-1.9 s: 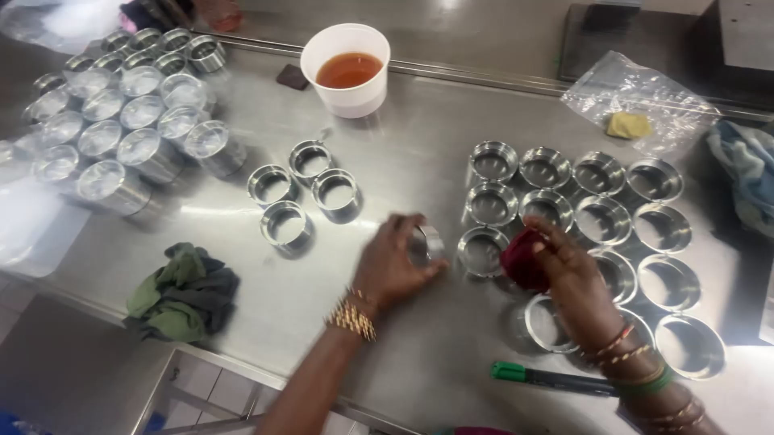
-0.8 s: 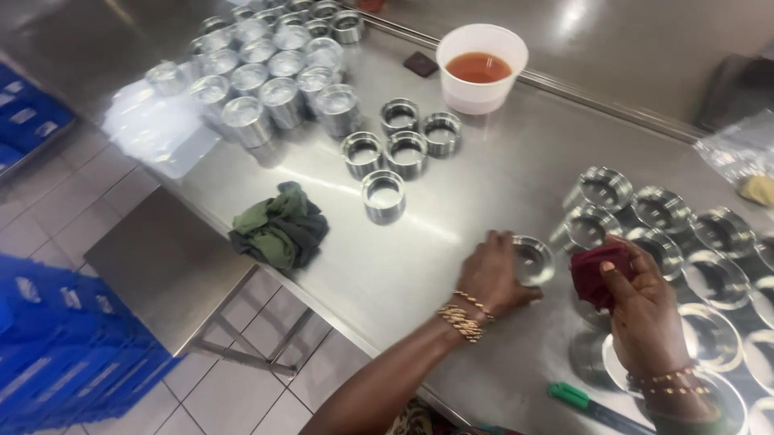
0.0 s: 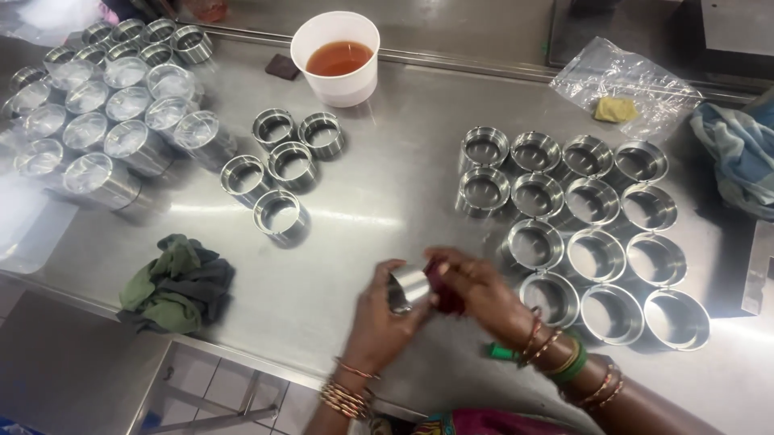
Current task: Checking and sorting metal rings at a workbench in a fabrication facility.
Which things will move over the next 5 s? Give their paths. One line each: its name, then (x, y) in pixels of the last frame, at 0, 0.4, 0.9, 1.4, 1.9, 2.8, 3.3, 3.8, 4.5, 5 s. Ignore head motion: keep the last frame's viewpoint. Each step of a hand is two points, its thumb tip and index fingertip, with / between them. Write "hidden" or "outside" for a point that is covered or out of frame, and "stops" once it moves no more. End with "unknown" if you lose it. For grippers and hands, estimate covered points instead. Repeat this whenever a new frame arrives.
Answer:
maroon cloth: (445, 290) (449, 212) (451, 274) (463, 206) (474, 148) (462, 278) (438, 266) (447, 270) (459, 276) (471, 285)
shiny metal ring: (409, 288) (267, 276) stops
shiny metal ring: (484, 190) (490, 200) (419, 284) (429, 274) (385, 265) (310, 248) stops
shiny metal ring: (485, 147) (485, 147) (485, 147) (485, 147) (474, 157) (439, 288) (434, 302) (456, 294) (340, 164) (340, 164)
shiny metal ring: (533, 244) (533, 244) (533, 244) (533, 244) (533, 244) (533, 244) (533, 244) (533, 244) (457, 256) (446, 274)
left hand: (434, 297)/(408, 263) (377, 275)/(345, 232) (435, 303)/(419, 252) (435, 279)/(421, 259) (360, 259)/(337, 224) (445, 326)/(421, 259) (434, 332)/(432, 278) (469, 303)/(438, 255) (456, 310)/(434, 228) (451, 301)/(461, 259)
right hand: (446, 272)/(429, 263) (452, 204)/(442, 193) (456, 260)/(446, 239) (448, 249)/(424, 245) (486, 142)/(483, 121) (460, 263)/(442, 252) (447, 269)/(434, 253) (461, 262)/(437, 252) (465, 252)/(450, 234) (469, 252)/(446, 247)

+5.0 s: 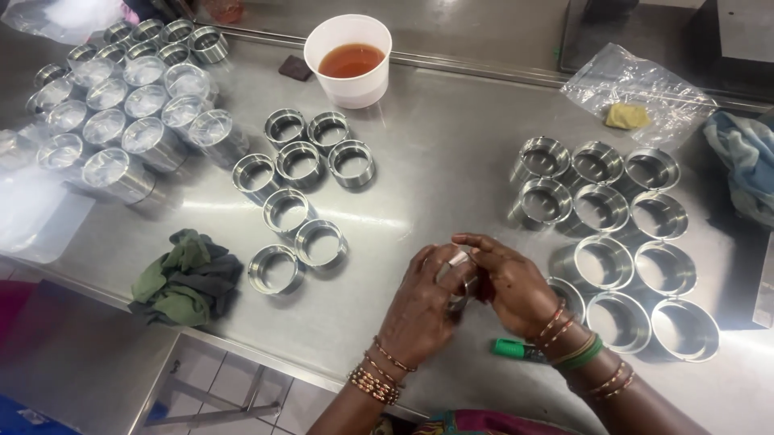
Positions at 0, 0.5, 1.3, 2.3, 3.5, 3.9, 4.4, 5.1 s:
maroon cloth: (479, 284) (486, 265) (495, 236) (566, 210) hidden hidden (560, 293) (482, 301)
shiny metal ring: (455, 273) (457, 267) (344, 200) stops
shiny metal ring: (545, 202) (545, 202) (442, 262) (432, 191) (396, 146) stops
shiny metal ring: (544, 158) (544, 158) (544, 158) (544, 158) (451, 284) (450, 304) (326, 294) (326, 299)
shiny metal ring: (559, 303) (559, 303) (559, 303) (559, 303) hidden hidden (553, 311) (465, 293)
left hand: (459, 300)/(470, 258) (484, 285)/(465, 243) (459, 289)/(429, 235) (440, 214)/(427, 166) (450, 313)/(437, 252) (459, 293)/(433, 264) (375, 308)/(362, 262) (468, 323)/(462, 263)
right hand: (478, 251)/(455, 245) (488, 267)/(480, 239) (500, 225)/(489, 214) (586, 198)/(576, 175) (472, 250)/(446, 245) (476, 257)/(452, 255) (570, 276)/(548, 262) (484, 275)/(460, 264)

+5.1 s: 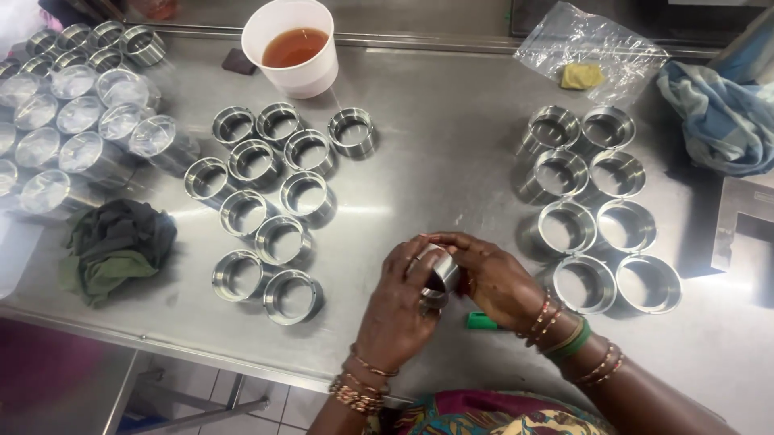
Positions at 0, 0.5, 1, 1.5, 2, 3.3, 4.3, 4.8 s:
maroon cloth: (457, 278) (469, 285) (474, 201) hidden hidden hidden (485, 259) (522, 244)
shiny metal ring: (438, 272) (438, 269) (335, 240) stops
shiny metal ring: (560, 173) (560, 173) (511, 187) (454, 268) (460, 265) (362, 167) stops
shiny metal ring: (553, 128) (553, 128) (553, 128) (553, 128) (553, 128) (459, 262) (391, 241) (391, 241)
shiny metal ring: (566, 227) (566, 227) (566, 227) (566, 227) (566, 227) (566, 227) (474, 248) (435, 276)
left hand: (444, 302)/(430, 242) (463, 288)/(435, 244) (431, 253)/(394, 203) (428, 289)/(430, 249) (466, 281)/(440, 229) (465, 286)/(454, 232) (480, 286)/(457, 205) (433, 305)/(438, 242)
right hand: (456, 252)/(431, 244) (458, 258)/(440, 246) (481, 182)/(469, 169) (446, 247)/(428, 242) (448, 245)/(435, 234) (468, 228)/(444, 225) (495, 232)/(477, 218) (530, 226)/(512, 215)

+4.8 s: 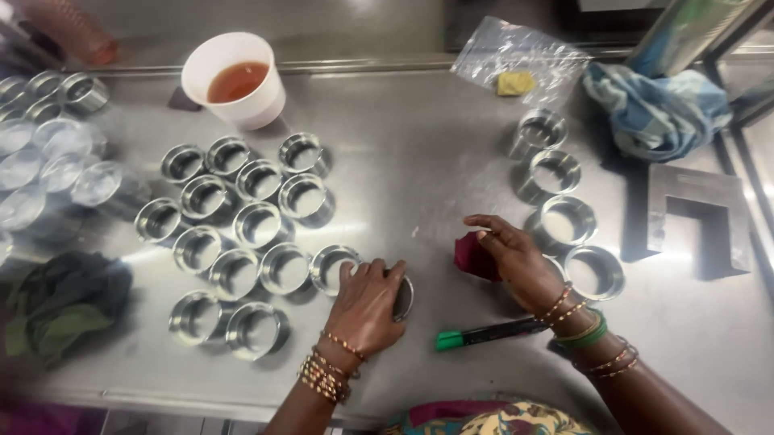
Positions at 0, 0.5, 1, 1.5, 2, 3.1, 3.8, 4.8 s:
maroon cloth: (475, 255) (500, 262) (528, 269) (487, 254) hidden (552, 242) (501, 197) (421, 297)
shiny metal ring: (397, 296) (442, 279) (401, 242) (357, 193) (357, 193) (340, 180) (293, 156) (293, 156)
shiny metal ring: (547, 273) (547, 273) (527, 285) (455, 263) (465, 281) (371, 222) (320, 190) (320, 190)
shiny metal ring: (553, 173) (553, 173) (553, 173) (553, 173) (553, 173) (553, 173) (536, 188) (431, 286)
left hand: (397, 325)/(396, 262) (444, 274)/(414, 251) (419, 267)/(397, 213) (469, 297)/(451, 228) (478, 287)/(440, 268) (388, 238)/(375, 192) (437, 257)/(404, 203) (439, 295)/(402, 256)
right hand: (480, 238)/(464, 228) (445, 247)/(421, 240) (540, 252)/(518, 232) (498, 240)/(477, 233) (479, 245)/(461, 240) (574, 220)/(556, 206) (507, 188)/(499, 166) (444, 255)/(418, 249)

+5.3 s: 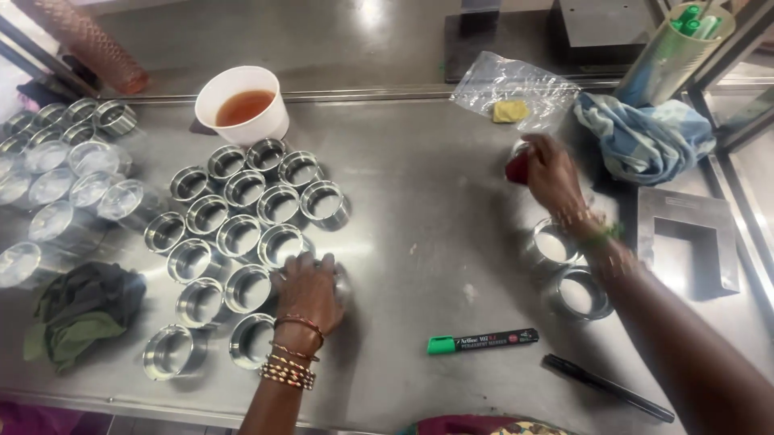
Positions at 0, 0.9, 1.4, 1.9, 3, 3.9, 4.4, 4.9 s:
maroon cloth: (519, 168) (482, 234) (459, 276) (470, 271) (530, 264) (481, 279) (488, 248) (495, 221)
shiny metal ring: (333, 288) (297, 290) stops
shiny metal ring: (527, 157) (419, 290) (419, 271) (330, 249) stops
shiny metal ring: (555, 244) (555, 244) (555, 244) (455, 267) (448, 248) (357, 174) stops
shiny metal ring: (583, 294) (583, 294) (583, 294) (583, 294) (583, 294) (454, 278) (439, 300) (362, 299)
left hand: (353, 304)/(335, 260) (429, 321)/(421, 267) (445, 286)/(419, 246) (466, 290)/(437, 230) (465, 274)/(446, 220) (450, 311)/(447, 257) (469, 313)/(437, 267) (394, 312)/(366, 268)
right hand: (534, 147)/(524, 138) (434, 258)/(413, 255) (461, 259)/(444, 248) (481, 243)/(466, 230) (546, 246)/(526, 235) (485, 264)/(465, 256) (456, 264)/(433, 263) (497, 204)/(486, 199)

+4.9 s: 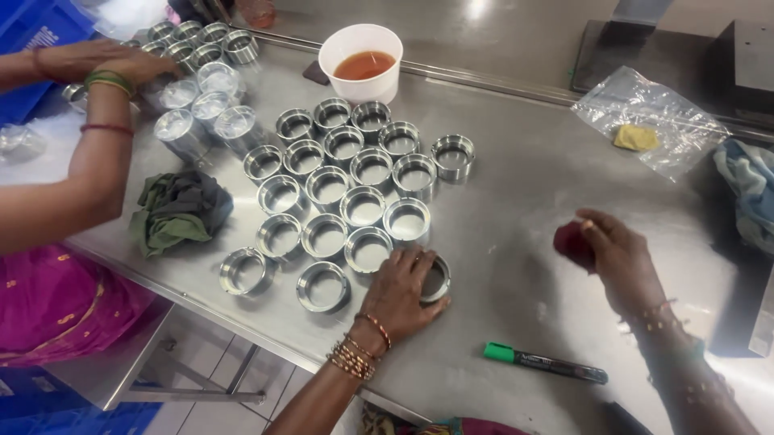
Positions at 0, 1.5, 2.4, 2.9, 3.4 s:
maroon cloth: (574, 243) (573, 176) stops
shiny metal ring: (415, 174) (372, 187) (373, 184) hidden hidden
shiny metal ring: (369, 250) (364, 260) (334, 245) hidden hidden
shiny metal ring: (406, 220) (406, 220) (375, 224) hidden hidden
shiny metal ring: (452, 155) (377, 154) (395, 161) (542, 229) (542, 229)
shiny metal ring: (429, 278) hidden (373, 278) hidden hidden
left hand: (445, 302)/(429, 252) (423, 275)/(424, 265) (400, 293)/(384, 245) unknown
right hand: (583, 226)/(571, 218) (389, 162)/(429, 127) (391, 179)/(418, 154) (702, 338)/(731, 316) outside

